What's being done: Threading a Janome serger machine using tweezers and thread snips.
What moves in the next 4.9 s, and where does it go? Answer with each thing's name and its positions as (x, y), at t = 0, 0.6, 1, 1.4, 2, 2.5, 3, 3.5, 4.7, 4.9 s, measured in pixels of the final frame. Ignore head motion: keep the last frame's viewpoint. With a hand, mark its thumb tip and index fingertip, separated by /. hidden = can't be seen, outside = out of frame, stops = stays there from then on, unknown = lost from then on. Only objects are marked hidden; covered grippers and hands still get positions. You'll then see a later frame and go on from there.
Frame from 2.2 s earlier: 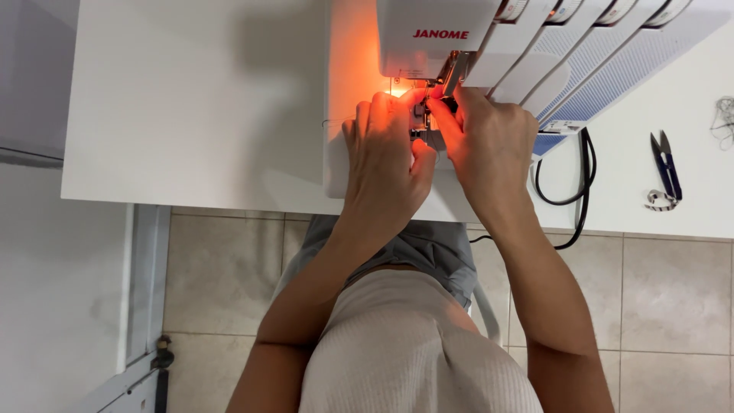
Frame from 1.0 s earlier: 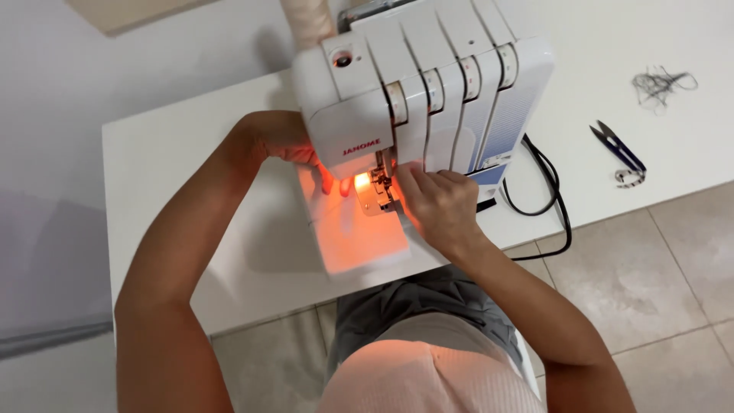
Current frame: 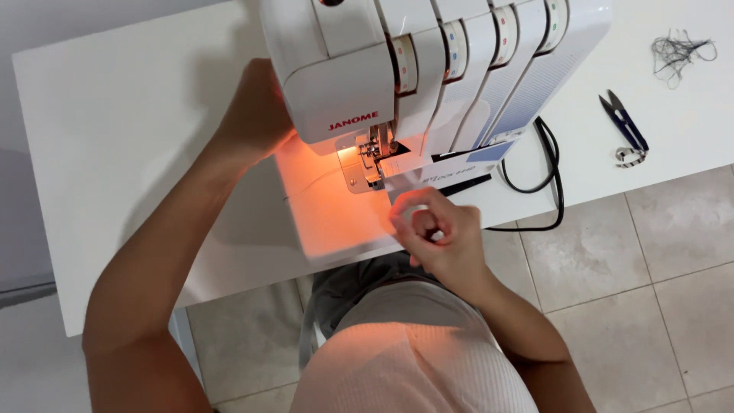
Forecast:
white thread strands: (320, 176) (320, 176) (320, 176) (320, 176) (320, 176) (320, 176) (320, 176) (342, 186) stops
left hand: (325, 103)/(320, 102) (305, 68)/(301, 59) (256, 27)/(265, 27) (293, 129)/(318, 121) (348, 96)/(344, 54) (347, 113)/(354, 75) (307, 183)/(301, 175) (336, 207)/(328, 192) (230, 242)/(207, 222) (275, 203)/(243, 148)
right hand: (396, 221)/(399, 216) (390, 223)/(385, 202) (434, 183)/(424, 175) (435, 175)/(421, 162) (424, 167)/(405, 143) (426, 165)/(416, 150) (423, 170)/(427, 163) (515, 205)/(494, 199) (569, 264)/(550, 259) (568, 258)/(548, 252)

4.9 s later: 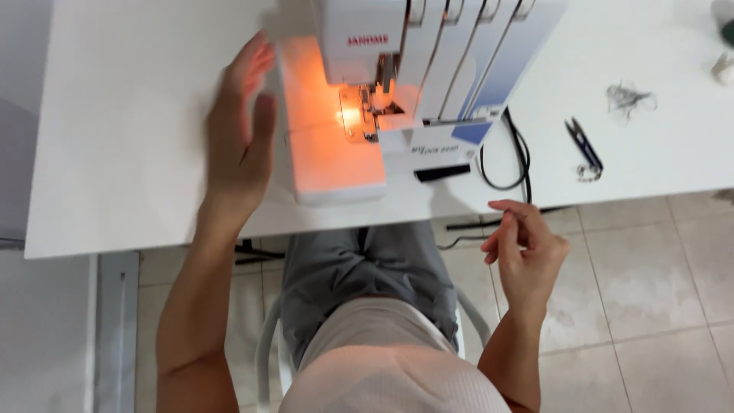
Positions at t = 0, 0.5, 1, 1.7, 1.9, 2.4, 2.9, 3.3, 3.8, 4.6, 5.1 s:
white thread strands: (321, 124) (321, 124) (321, 124) (321, 124) (321, 124) (321, 124) (321, 124) (321, 124) (321, 124) (340, 111) (352, 102)
left hand: (272, 95)/(257, 46) outside outside/(380, 6) (329, 32)/(362, 13) (328, 31)/(360, 11) (329, 34)/(360, 15) (327, 35)/(358, 16) (329, 32)/(357, 12) (329, 33)/(358, 18) (307, 36)/(324, 23) (343, 113)/(329, 108)
right hand: (508, 212)/(493, 207) (461, 106)/(474, 59) (465, 35)/outside (481, 51)/outside (476, 52)/outside (472, 42)/outside (469, 34)/(436, 2) (469, 51)/(433, 36) (470, 52)/outside (494, 102)/(493, 65) (381, 104)/(393, 98)

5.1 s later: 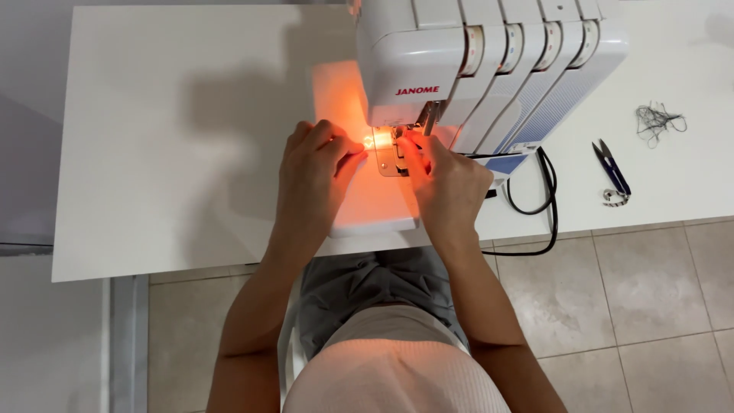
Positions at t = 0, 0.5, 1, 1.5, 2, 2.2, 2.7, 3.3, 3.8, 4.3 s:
dark blue thread snips: (611, 169) (611, 169) (611, 169) (611, 169) (611, 169) (611, 169) (611, 169) (611, 169) (611, 169) (604, 143)
white thread strands: (376, 148) (375, 155) (354, 163) (337, 166) (337, 164) (337, 173) (330, 162) (399, 211) hidden hidden
left hand: (365, 158)/(352, 153) (357, 160)/(355, 140) (339, 154)/(338, 146) (298, 163)/(301, 149) (292, 178)/(293, 164) (294, 180)/(293, 165) (277, 171)/(277, 154) (315, 182)/(319, 165) (444, 262)/(468, 248) (424, 323)/(432, 306)
right hand: (404, 145)/(416, 139) (422, 153)/(421, 155) (470, 246)/(456, 259) (465, 202)/(459, 189) (403, 136)/(411, 137) (414, 157)/(408, 170) (438, 231)/(442, 225) (408, 333)/(409, 335) (408, 327)/(403, 331) (607, 156)/(621, 139)

